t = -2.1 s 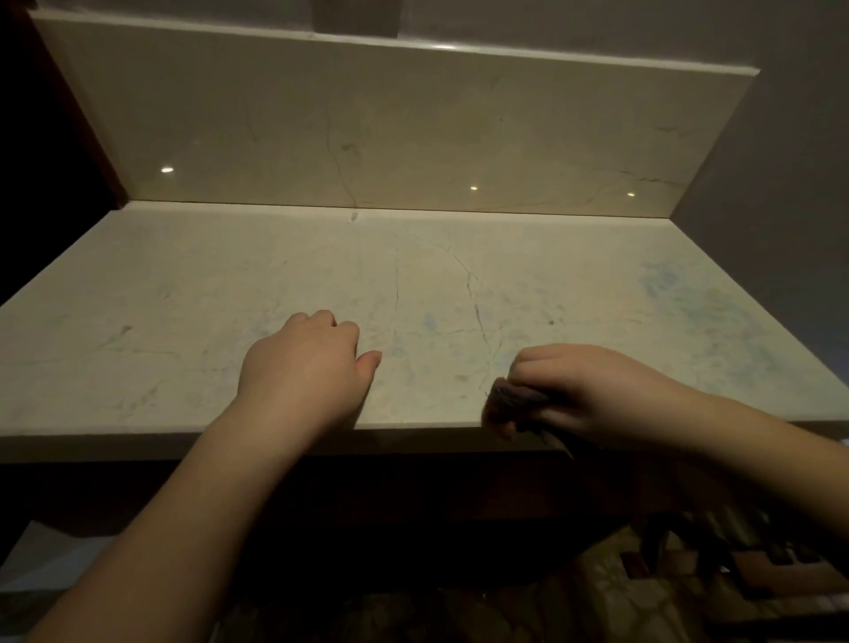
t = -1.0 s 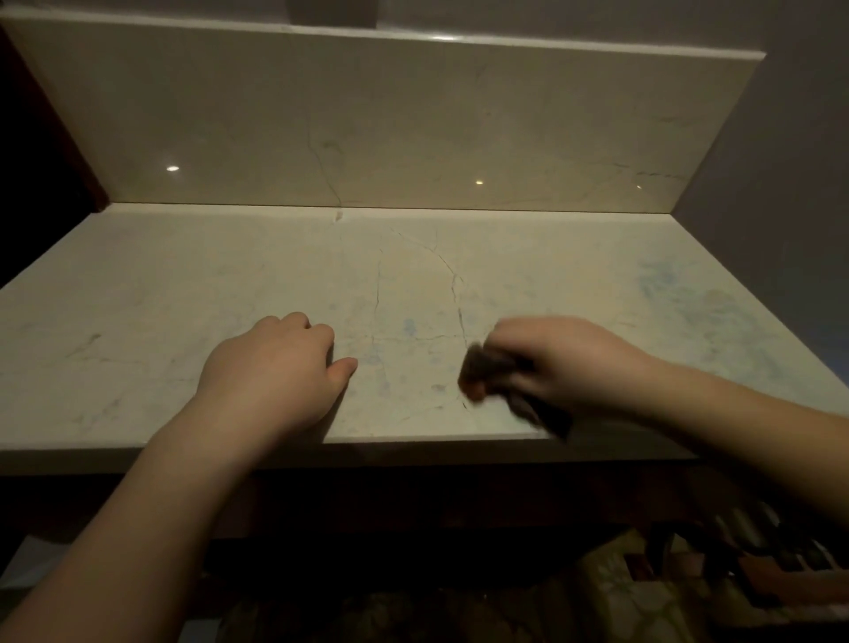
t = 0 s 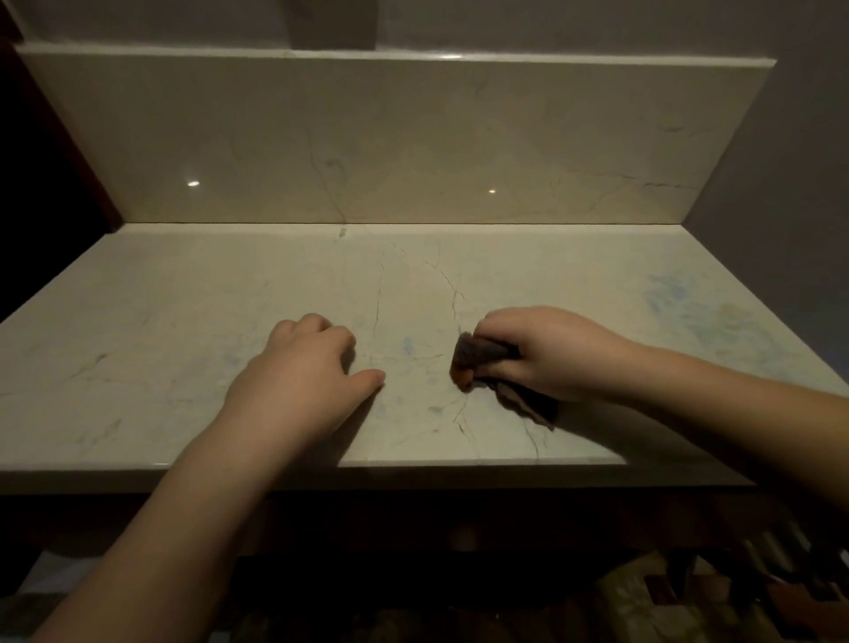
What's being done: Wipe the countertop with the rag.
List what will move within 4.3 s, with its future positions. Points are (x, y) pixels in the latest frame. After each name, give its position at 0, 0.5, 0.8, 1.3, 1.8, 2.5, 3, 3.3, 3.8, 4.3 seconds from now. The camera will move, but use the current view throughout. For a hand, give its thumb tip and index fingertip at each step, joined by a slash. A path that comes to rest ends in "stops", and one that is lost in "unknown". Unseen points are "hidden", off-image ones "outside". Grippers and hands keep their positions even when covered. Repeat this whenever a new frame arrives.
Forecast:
brown rag: (484, 362) (478, 307) (473, 228) (575, 226) (535, 260) (538, 244) (535, 293) (531, 301) (533, 339) (525, 353)
left hand: (386, 360)/(358, 334) (454, 367)/(423, 337) (457, 367)/(424, 341) (454, 368)/(423, 344) (458, 367)/(423, 347) (455, 366)/(421, 348) (456, 360)/(426, 339) (453, 359)/(425, 340) (451, 361)/(426, 328) (448, 363)/(420, 343)
right hand: (472, 363)/(477, 358) (467, 304)/(477, 303) (465, 226)/(470, 225) (577, 221)/(581, 221) (530, 261)/(534, 260) (531, 244)/(533, 241) (527, 294)/(528, 291) (520, 305)/(523, 301) (523, 345)/(529, 340) (513, 354)/(515, 353)

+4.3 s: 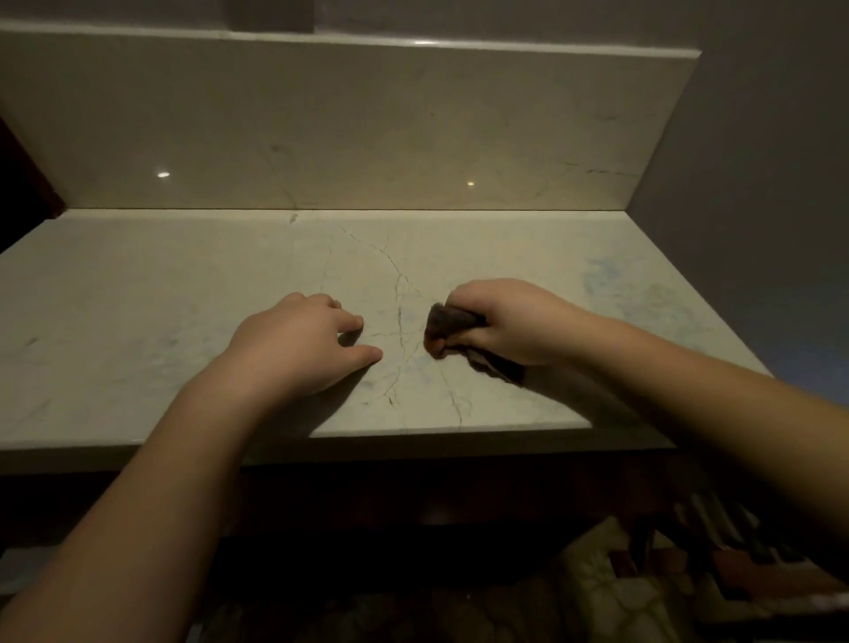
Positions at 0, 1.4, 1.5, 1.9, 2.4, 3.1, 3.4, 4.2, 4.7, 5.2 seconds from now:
brown rag: (456, 331) (572, 355) (592, 344) (586, 339) (549, 280) (482, 272) (490, 228) (549, 213) (544, 214) (541, 216)
left hand: (382, 342)/(361, 325) (385, 345)/(359, 328) (390, 344)/(362, 325) (421, 343)/(390, 316) (478, 345)/(438, 320) (480, 346)/(441, 315) (479, 343)/(442, 313) (482, 341)/(445, 310) (481, 343)/(445, 311) (483, 344)/(445, 318)
right hand: (445, 333)/(447, 331) (553, 362)/(566, 356) (576, 347)/(588, 344) (567, 343)/(568, 345) (538, 284)/(543, 282) (474, 274)/(479, 275) (480, 230)/(485, 227) (559, 208)/(559, 207) (535, 218)/(541, 218) (531, 218)/(536, 221)

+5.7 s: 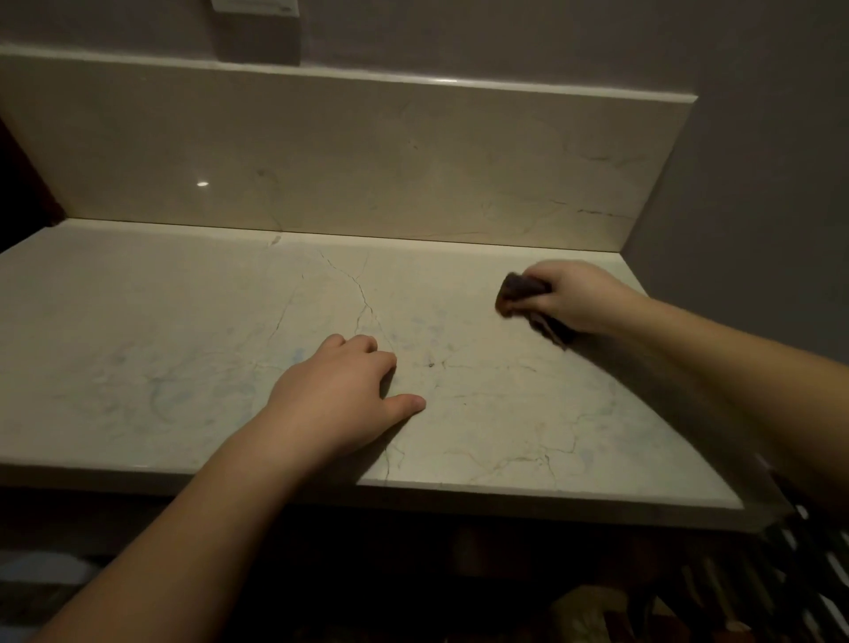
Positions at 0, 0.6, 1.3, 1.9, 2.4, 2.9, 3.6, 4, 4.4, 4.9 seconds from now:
brown rag: (523, 296) (524, 307) (527, 438) (547, 451) (580, 464) (605, 451) (598, 410) (641, 288) (620, 370) (635, 377)
left hand: (428, 388)/(399, 354) (426, 390)/(393, 364) (427, 391)/(397, 357) (427, 390)/(395, 360) (427, 392)/(395, 358) (532, 401)/(503, 364) (555, 407)/(520, 358) stops
right hand: (512, 303)/(520, 301) (513, 311)/(519, 309) (518, 436)/(525, 437) (539, 455)/(542, 453) (576, 468)/(566, 458) (591, 451)/(594, 445) (588, 406)/(586, 397) (628, 290)/(634, 289) (610, 375)/(613, 368) (628, 383)/(626, 382)

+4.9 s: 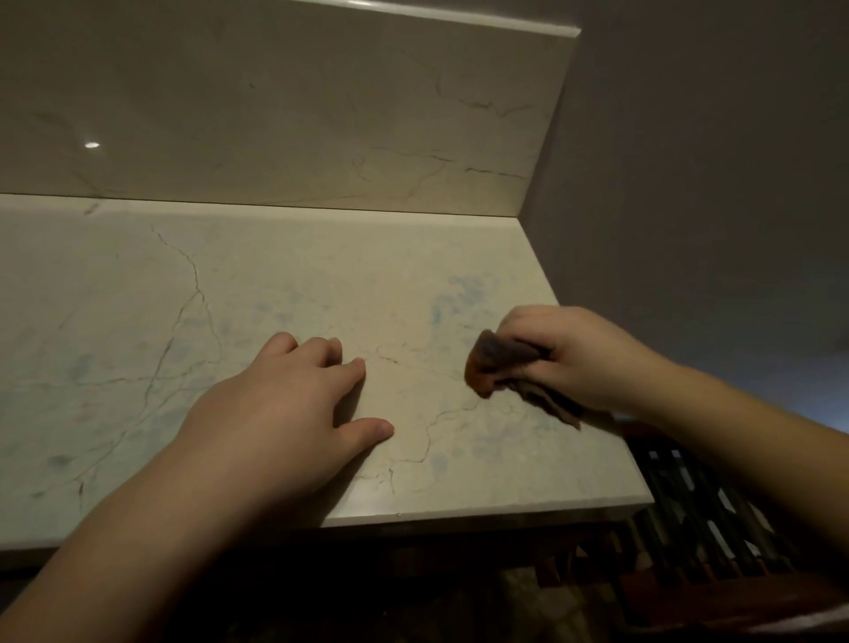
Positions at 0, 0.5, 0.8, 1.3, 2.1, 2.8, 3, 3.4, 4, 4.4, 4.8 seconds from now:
brown rag: (503, 362) (489, 338) (513, 222) (423, 224) (420, 266) (461, 327) (480, 274) (504, 238) (526, 271) (533, 296) (584, 448)
right hand: (495, 370)/(494, 368) (480, 340)/(472, 336) (502, 224)/(509, 233) (428, 222)/(423, 228) (418, 271)/(422, 270) (462, 327)/(459, 323) (478, 283)/(477, 278) (495, 246)/(499, 247) (515, 279)/(520, 276) (524, 303)/(528, 299) (575, 456)/(579, 450)

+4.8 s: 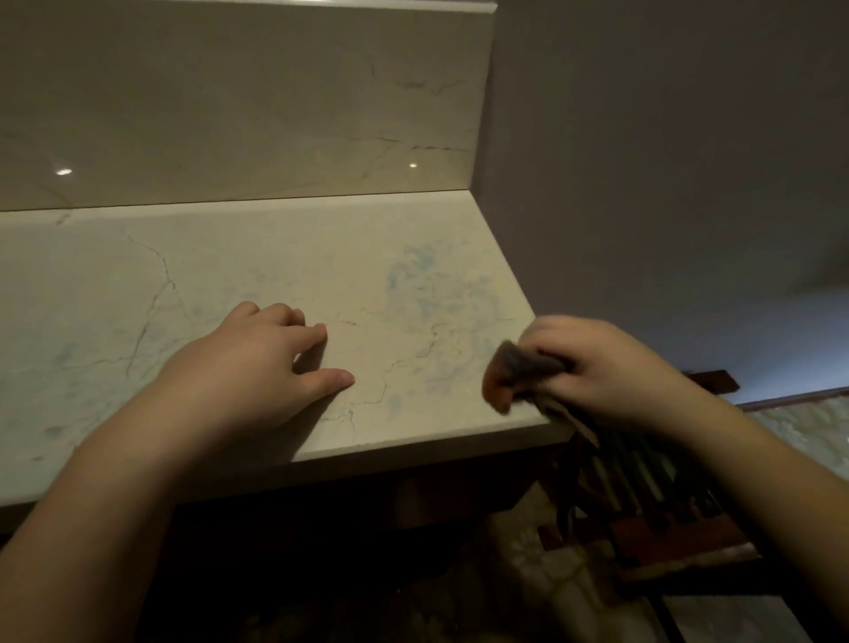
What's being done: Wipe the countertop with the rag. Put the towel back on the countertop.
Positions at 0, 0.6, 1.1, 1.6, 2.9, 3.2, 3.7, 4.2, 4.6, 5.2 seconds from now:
brown rag: (520, 375) (517, 352) (456, 367) (75, 506) outside outside outside (714, 600) (669, 545) (662, 546)
left hand: (357, 363)/(334, 321) (355, 363)/(331, 320) (302, 371)/(292, 355) outside outside outside (746, 620)/(749, 636) (675, 547)/(661, 539) (644, 502)/(645, 503) (634, 523)/(619, 519)
right hand: (515, 385)/(514, 377) (501, 357)/(519, 364) (461, 360)/(466, 360) (48, 509)/(90, 489) outside outside outside (756, 639)/(746, 636) (698, 574)/(695, 577) (694, 604)/(690, 610)

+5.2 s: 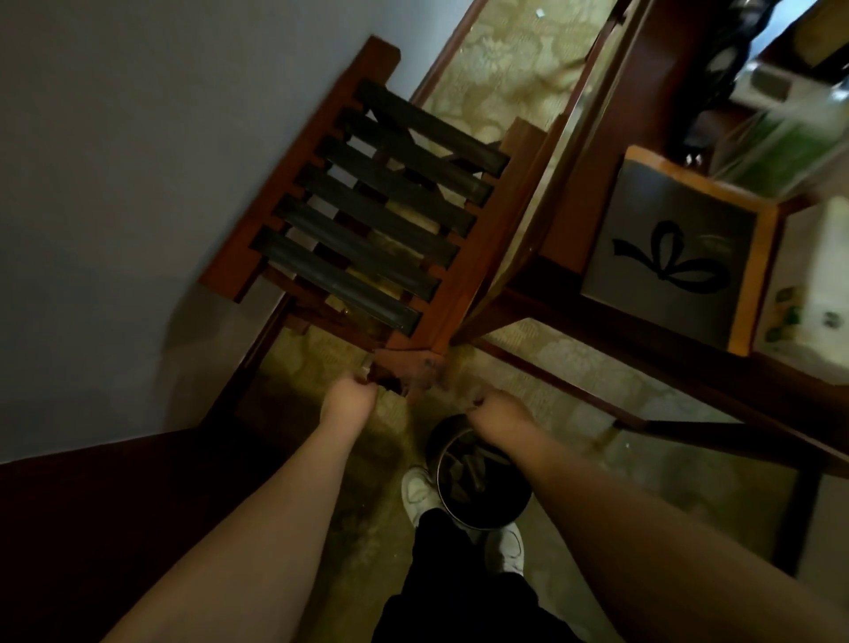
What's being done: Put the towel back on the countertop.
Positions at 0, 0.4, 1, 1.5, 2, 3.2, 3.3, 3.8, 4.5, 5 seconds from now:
left hand: (375, 379)/(365, 379) (407, 409)/(413, 409) outside outside outside unknown
right hand: (469, 406)/(473, 403) (523, 433)/(508, 425) outside outside outside unknown

